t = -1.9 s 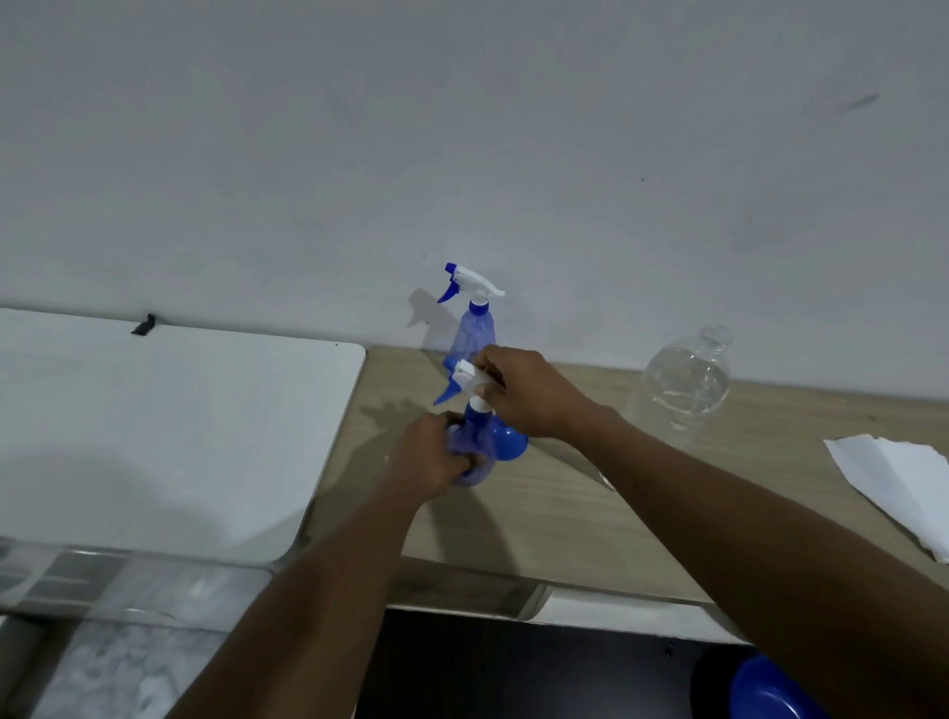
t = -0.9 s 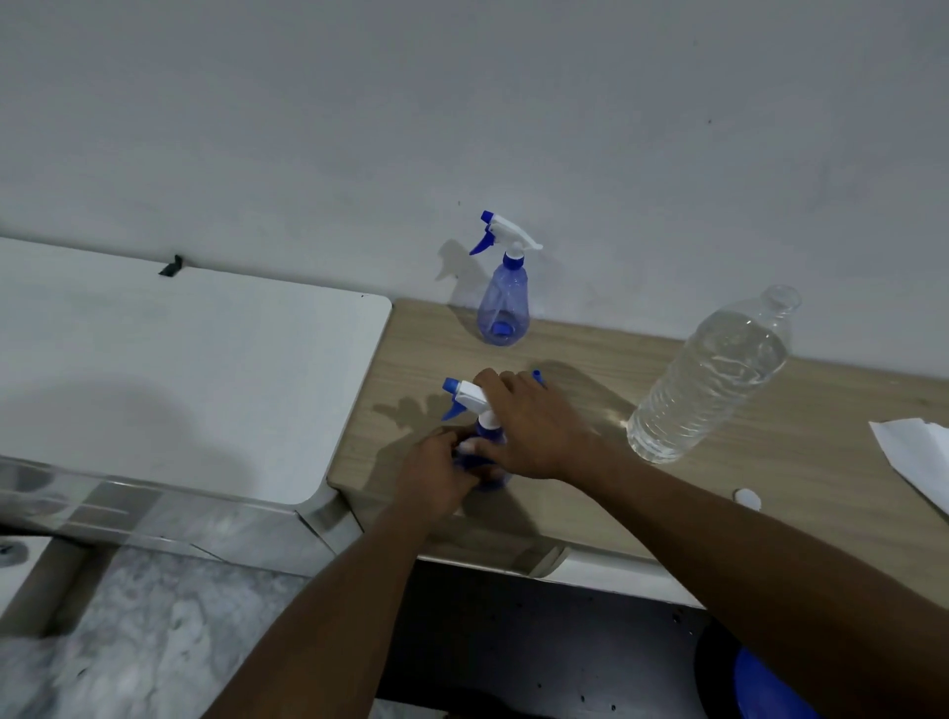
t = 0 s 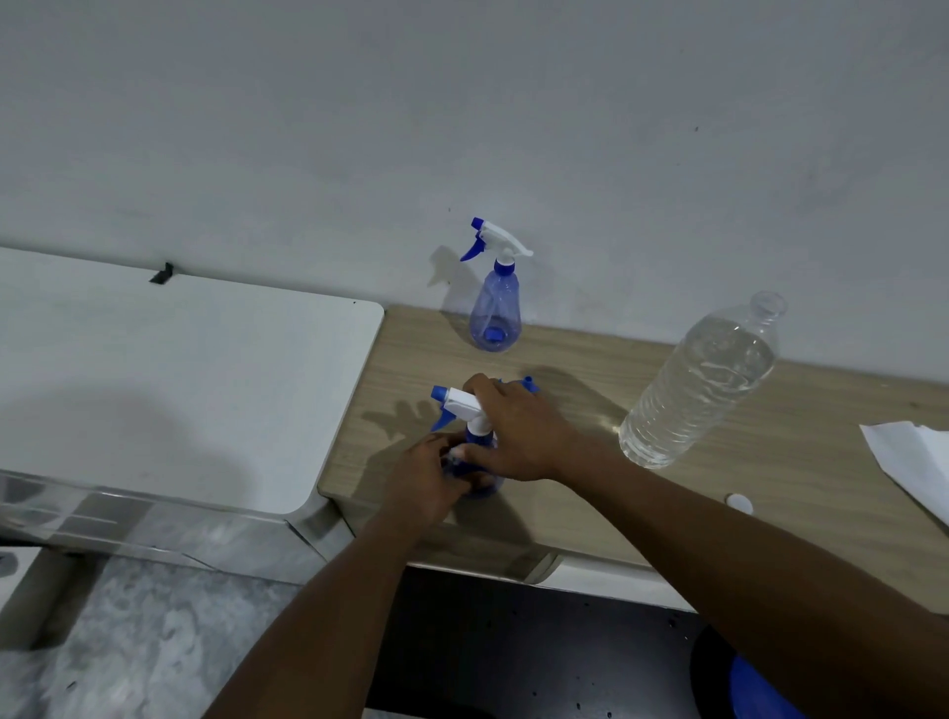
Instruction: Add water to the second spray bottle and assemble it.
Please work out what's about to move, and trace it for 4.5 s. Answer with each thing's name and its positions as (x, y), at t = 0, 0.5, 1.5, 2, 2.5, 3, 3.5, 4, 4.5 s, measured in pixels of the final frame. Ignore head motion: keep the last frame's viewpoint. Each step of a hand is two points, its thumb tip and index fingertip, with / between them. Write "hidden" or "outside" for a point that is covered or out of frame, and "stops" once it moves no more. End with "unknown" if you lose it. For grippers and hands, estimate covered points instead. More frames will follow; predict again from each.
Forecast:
round blue spray bottle: (473, 467) (478, 463) (477, 464) (476, 462) (478, 460) (486, 458) (496, 460) (520, 456) (520, 458)
white and blue spray head: (463, 405) (465, 385) (546, 480) (564, 485) stops
blue funnel: (526, 387) (526, 387) (526, 387) (509, 397) (494, 358) (487, 388) (505, 406) (529, 403) (529, 403)
left hand: (484, 481)/(470, 442) (495, 482)/(470, 439) (489, 483)/(472, 447) (489, 486)/(472, 446) (501, 477)/(477, 437) (497, 472)/(472, 429) (505, 472)/(490, 440) (533, 472)/(518, 441) (534, 473)/(521, 438)
right hand: (458, 449)/(470, 403) (473, 409)/(480, 396) (539, 492)/(549, 469) (511, 426)/(514, 390) (486, 350)/(491, 311) (490, 414)/(501, 391) (513, 442)/(537, 386) (662, 380)/(750, 369) (651, 372)/(696, 341)

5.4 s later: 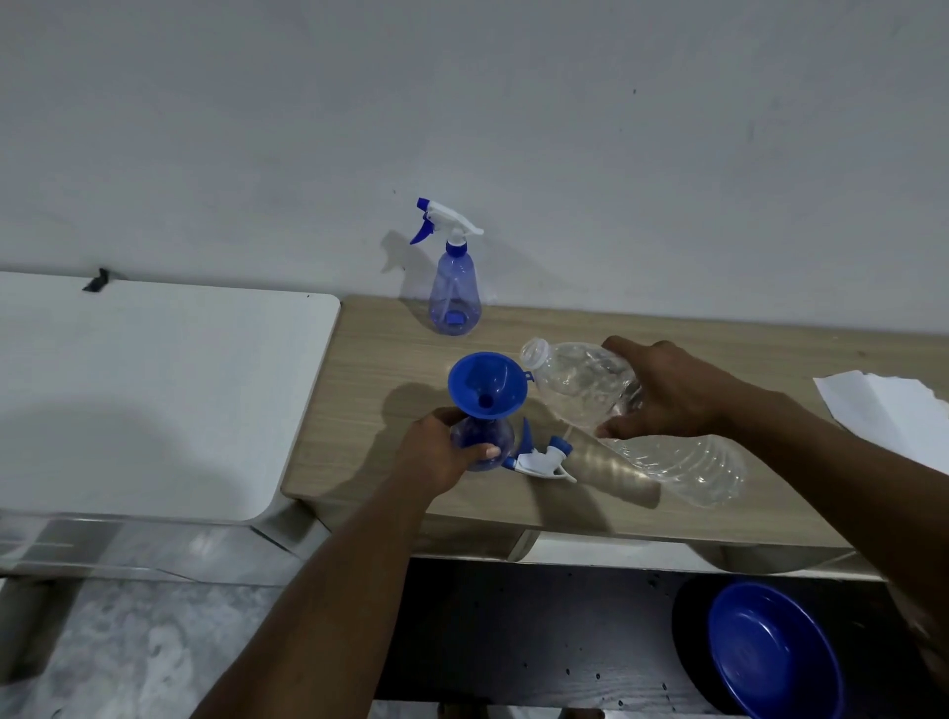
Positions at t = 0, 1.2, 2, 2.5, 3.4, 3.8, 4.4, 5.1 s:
white and blue spray head: (540, 463) (540, 463) (540, 463) (540, 463) (540, 463) (534, 461) (598, 274) (547, 458)
clear plastic water bottle: (635, 420) (652, 417) (643, 406) (642, 344) stops
right hand: (598, 435)/(594, 357) (610, 422)/(599, 355) (611, 417)/(610, 344) (614, 345)/(664, 296) (612, 396)/(695, 380) (537, 492)/(535, 437) (611, 287)/(592, 298) (556, 475)/(551, 444)

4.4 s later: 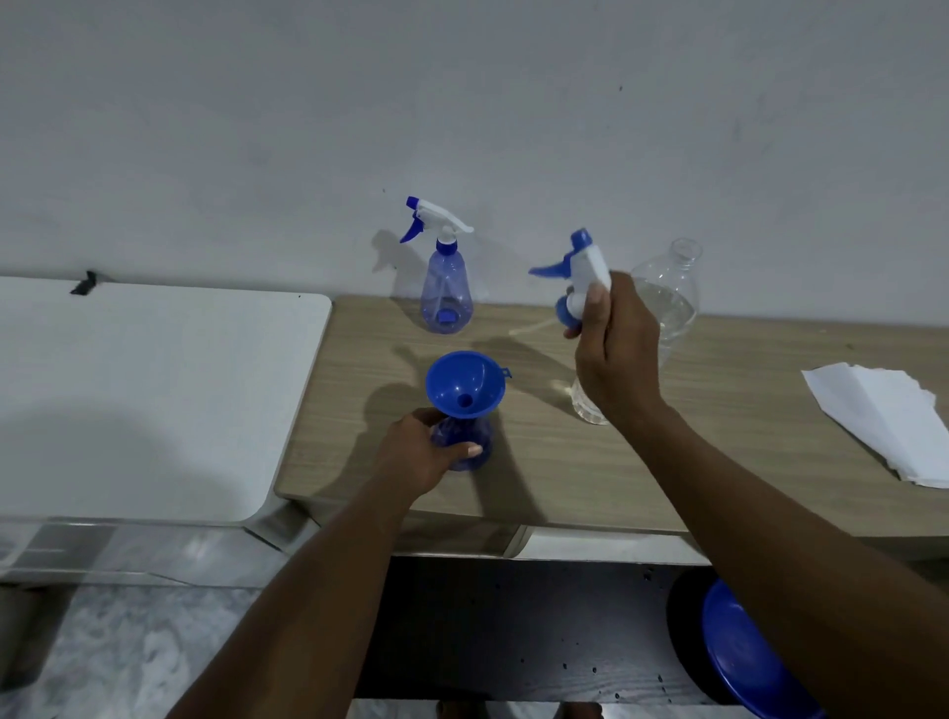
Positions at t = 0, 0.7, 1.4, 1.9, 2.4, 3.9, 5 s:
white and blue spray head: (586, 270) (540, 454) (532, 471) (532, 471) (532, 471) (495, 247) (439, 382)
blue funnel: (466, 384) (466, 384) (458, 383) (508, 318) (478, 366) (467, 396) (467, 396)
right hand: (599, 282)/(581, 293) (549, 471)/(543, 440) (461, 364)/(474, 306) (479, 311)/(511, 284) (464, 378)/(497, 359) (495, 223)/(503, 241) (449, 423)/(439, 372)

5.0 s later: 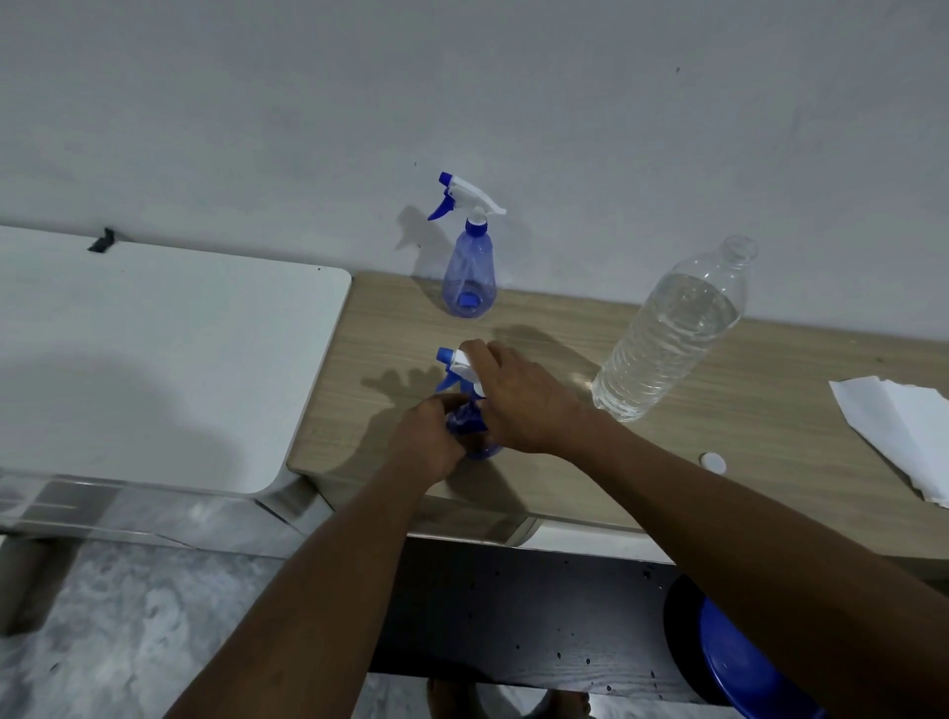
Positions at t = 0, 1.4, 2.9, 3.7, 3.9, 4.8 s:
round blue spray bottle: (470, 426) (474, 428) (595, 490) (559, 358) (535, 319) (532, 306)
white and blue spray head: (464, 368) (473, 364) (525, 388) (542, 252) (549, 241) (533, 243)
left hand: (484, 438)/(469, 399) (485, 439)/(476, 411) (368, 392)/(373, 379) (395, 364)/(405, 350) (409, 348)/(420, 335) (445, 342)/(450, 331)
right hand: (471, 410)/(464, 357) (466, 395)/(486, 368) (498, 395)/(502, 403) (541, 264)/(554, 269) (548, 261)/(560, 252) (551, 256)/(548, 241)

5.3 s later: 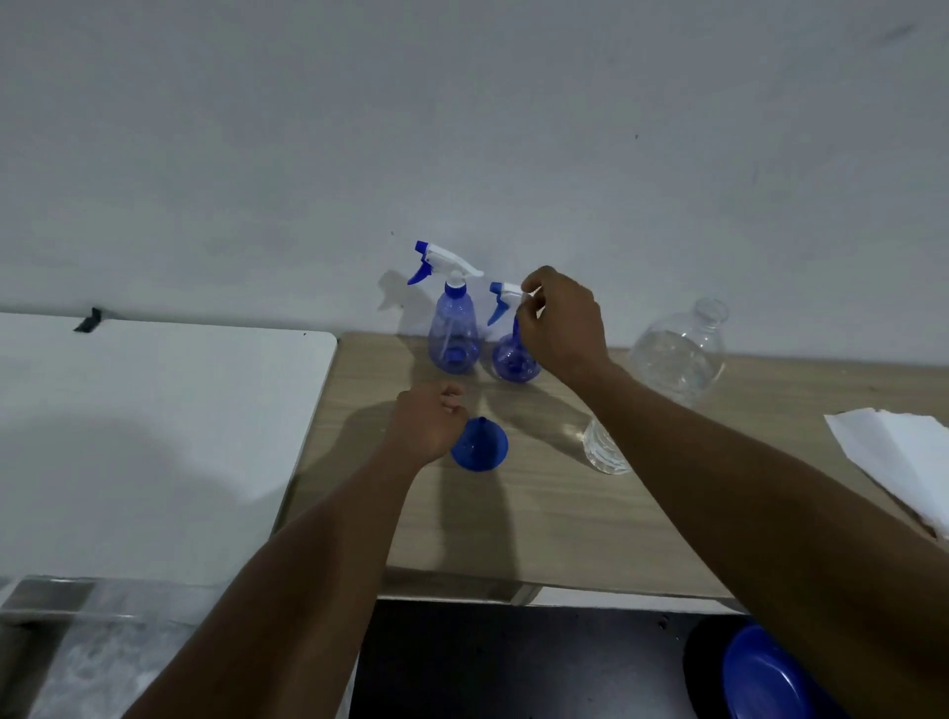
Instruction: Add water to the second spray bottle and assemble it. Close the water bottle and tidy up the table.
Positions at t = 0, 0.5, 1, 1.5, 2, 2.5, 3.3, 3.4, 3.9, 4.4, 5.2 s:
blue funnel: (480, 443) (480, 443) (480, 443) (480, 443) (480, 443) (480, 443) (480, 443) (480, 443) (493, 454) (568, 390) (585, 365)
clear plastic water bottle: (661, 378) (661, 378) (649, 391) (644, 390) (641, 389) (646, 389) (655, 389) (654, 390) (671, 388) (708, 330) (701, 303)
white bottle cap: hidden hidden (713, 515) (764, 330) (730, 301) (733, 303) (724, 302) (723, 302) (718, 302) (752, 235) (742, 217)
left hand: (453, 406)/(459, 392) (613, 449)/(566, 383) (694, 434)/(630, 376) (688, 431)/(628, 381) (694, 432)/(627, 382) (710, 430)/(629, 377) (690, 433)/(623, 375) (669, 447)/(607, 381) (488, 441)/(490, 433) (570, 369)/(566, 369) (589, 346)/(588, 341)
right hand: (529, 297)/(529, 288) (686, 485)/(690, 467) (717, 514)/(708, 490) (757, 327)/(748, 335) (715, 304)/(697, 287) (698, 302)/(725, 291) (664, 312)/(711, 296) (667, 311)/(701, 286) (672, 305)/(707, 290) (718, 237)/(745, 230) (715, 223)/(736, 210)

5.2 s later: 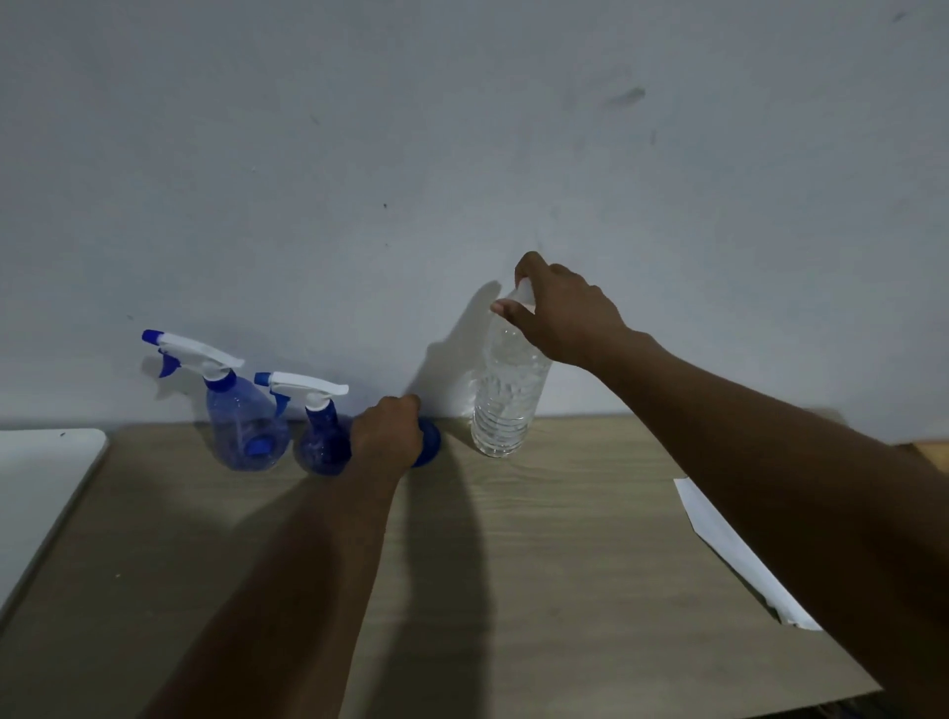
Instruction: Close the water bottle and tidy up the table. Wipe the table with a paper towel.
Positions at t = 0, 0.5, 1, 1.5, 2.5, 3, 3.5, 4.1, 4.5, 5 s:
white paper towel sheet: (734, 551) (734, 551) (734, 551) (734, 551) (831, 549) (868, 556) (848, 546) (780, 577) (630, 575) (368, 597)
left hand: (408, 427)/(410, 420) (468, 464)/(464, 444) (604, 575)/(596, 544) (779, 557)/(719, 531) (771, 567)/(740, 536) (798, 542)/(796, 538) (776, 524)/(776, 535) (705, 488)/(715, 486) (625, 502)/(596, 487) (310, 606)/(304, 590)
right hand: (494, 298)/(525, 280) (539, 340)/(578, 316) (752, 559)/(741, 586) (896, 537)/(850, 557) (881, 524)/(825, 543) (887, 520)/(833, 543) (892, 516)/(826, 535) (797, 502)/(787, 516) (636, 519)/(627, 538) (448, 515)/(431, 491)

